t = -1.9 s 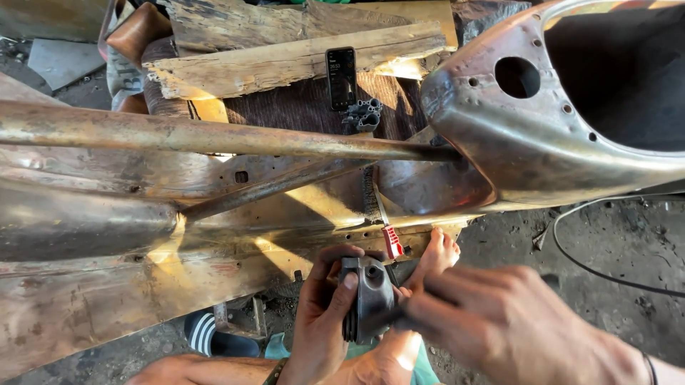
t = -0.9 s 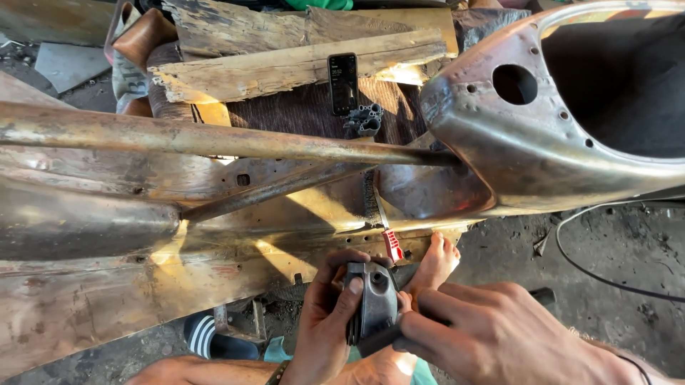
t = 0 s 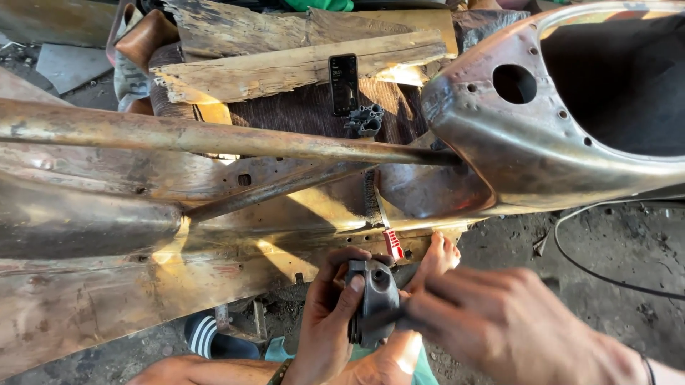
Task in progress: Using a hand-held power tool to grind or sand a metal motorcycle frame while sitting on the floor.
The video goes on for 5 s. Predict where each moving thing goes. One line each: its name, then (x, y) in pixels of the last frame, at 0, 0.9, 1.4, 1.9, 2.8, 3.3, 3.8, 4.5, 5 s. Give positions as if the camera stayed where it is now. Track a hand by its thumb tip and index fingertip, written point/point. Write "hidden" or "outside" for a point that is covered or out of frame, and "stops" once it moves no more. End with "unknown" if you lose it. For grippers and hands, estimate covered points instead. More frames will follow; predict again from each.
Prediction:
dark hand wire brush: (449, 305) (456, 284) (457, 301) (454, 315) (456, 305) (455, 316) (461, 309) (458, 297) (456, 316)
right hand: (425, 322)/(423, 310) (422, 314)/(419, 297) (423, 322)/(421, 306) (428, 330)/(412, 315) (427, 321)/(419, 317) (436, 323)/(427, 327) (434, 330)/(426, 313) (429, 321)/(427, 304) (430, 337)/(421, 323)

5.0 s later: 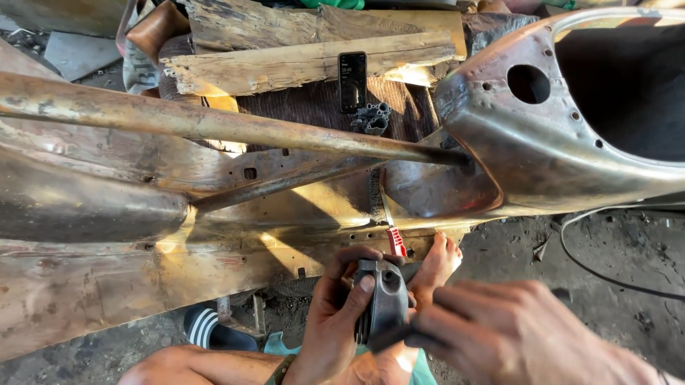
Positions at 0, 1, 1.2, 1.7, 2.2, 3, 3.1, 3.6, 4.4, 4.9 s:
gray cast metal engine cover: (382, 302) (381, 300) (379, 300) (389, 301) (412, 305) (468, 287) (464, 276) (408, 239) (389, 222) (408, 241)
dark hand wire brush: (460, 318) (458, 329) (459, 314) (477, 299) (518, 298) (579, 287) (574, 308) (491, 259) (463, 234) (506, 258)
left hand: (373, 282)/(377, 253) (373, 283)/(377, 256) (370, 280)/(374, 254) (381, 282)/(386, 254) (399, 282)/(407, 251) (455, 252)/(459, 204) (448, 242)/(448, 192) (400, 216)/(421, 197) (375, 198)/(403, 184) (396, 215)/(422, 199)
right hand: (434, 338)/(425, 324) (437, 335)/(422, 326) (435, 331)/(423, 320) (446, 322)/(444, 319) (486, 334)/(479, 309) (542, 315)/(560, 304) (525, 324)/(557, 316) (459, 293)/(472, 271) (445, 259)/(444, 237) (479, 285)/(480, 276)

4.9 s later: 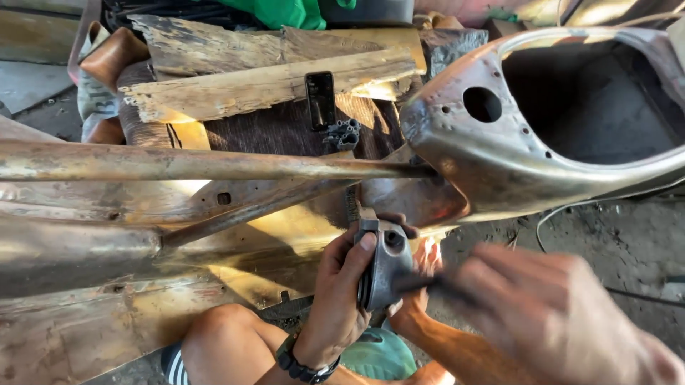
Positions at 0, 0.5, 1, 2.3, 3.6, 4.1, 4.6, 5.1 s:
gray cast metal engine cover: (384, 263) (365, 259) (364, 257) (357, 255) (357, 261) (363, 270) (380, 278) (384, 282)
dark hand wire brush: (476, 276) (440, 254) (442, 261) (435, 262) (438, 262) (458, 249) (477, 259) (485, 256)
left hand: (370, 239)/(396, 220) (351, 240)/(374, 222) (352, 239)/(371, 220) (345, 239)/(367, 220) (340, 243)/(370, 220) (343, 246)/(377, 235) (364, 255)/(398, 247) (372, 261)/(410, 249)
right hand: (453, 304)/(453, 295) (409, 280)/(421, 281) (416, 285)/(428, 283) (416, 288)/(426, 284) (419, 290)/(432, 289) (434, 274)/(434, 281) (446, 302)/(449, 297) (454, 301)/(460, 299)

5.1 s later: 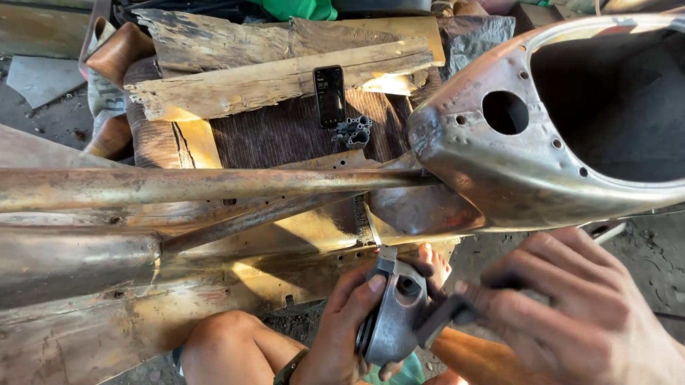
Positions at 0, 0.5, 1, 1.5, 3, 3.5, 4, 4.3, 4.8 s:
gray cast metal engine cover: (393, 308) (393, 308) (395, 309) (396, 309) (402, 304) (405, 319) (410, 326) stops
dark hand wire brush: (512, 282) (510, 283) (507, 295) (499, 314) (492, 339) (513, 304) (506, 311) (494, 319) (495, 316)
left hand: (379, 284)/(423, 270) (379, 282)/(423, 268) (379, 279)/(426, 268) (382, 282)/(421, 266) (394, 291)/(420, 262) (402, 314)/(435, 297) (411, 323)/(444, 312) stops
right hand: (473, 333)/(480, 331) (470, 333)/(466, 316) (469, 335)/(476, 327) (456, 355)/(469, 336) (453, 336)/(474, 344) (471, 337)/(467, 321) (473, 355)/(464, 331) (463, 355)/(454, 336) (466, 359)/(456, 335)

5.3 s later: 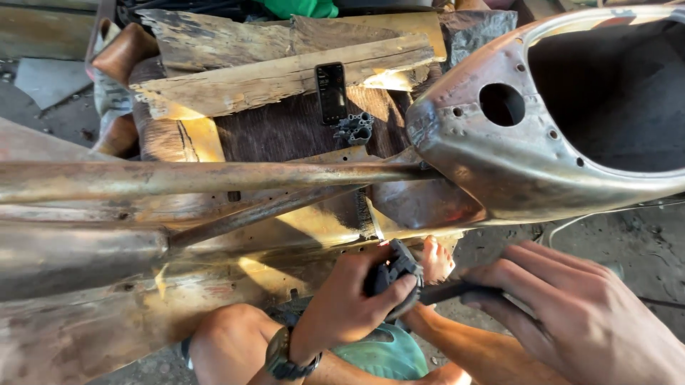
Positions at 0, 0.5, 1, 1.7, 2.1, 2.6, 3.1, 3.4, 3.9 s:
gray cast metal engine cover: (394, 278) (346, 258) (343, 256) (333, 265) (326, 259) (336, 264) (336, 264) (336, 264) (317, 326)
dark hand wire brush: (487, 287) (407, 255) (405, 185) (387, 183) (383, 176) (381, 174) (365, 196) (389, 203) (396, 190)
left hand: (405, 283)/(401, 286) (348, 268)/(346, 242) (344, 267)/(345, 239) (334, 275)/(334, 245) (328, 273)/(325, 242) (296, 268)/(295, 241) (259, 267)/(246, 259) (292, 296)/(292, 290) (304, 340)/(298, 337)
right hand: (481, 311)/(480, 281) (401, 268)/(402, 243) (390, 190)/(405, 184) (373, 190)/(380, 185) (370, 183)/(378, 177) (371, 175)/(381, 171) (355, 208)/(364, 204) (381, 204)/(390, 192) (387, 189)/(403, 184)

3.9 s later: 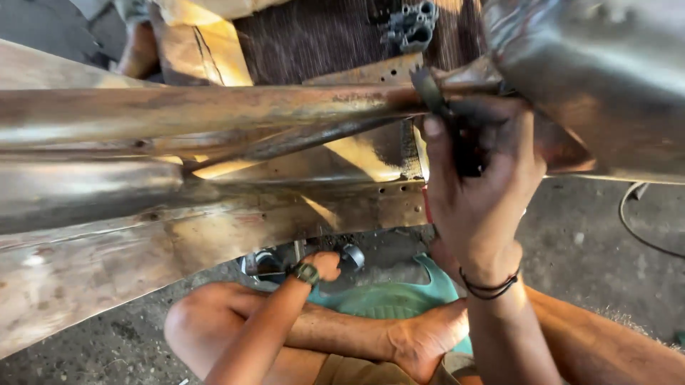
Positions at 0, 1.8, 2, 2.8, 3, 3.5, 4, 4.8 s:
gray cast metal engine cover: (350, 257) hidden (362, 215) (316, 213) (309, 214) (311, 214) stops
dark hand wire brush: (449, 120) hidden hidden outside outside outside outside outside

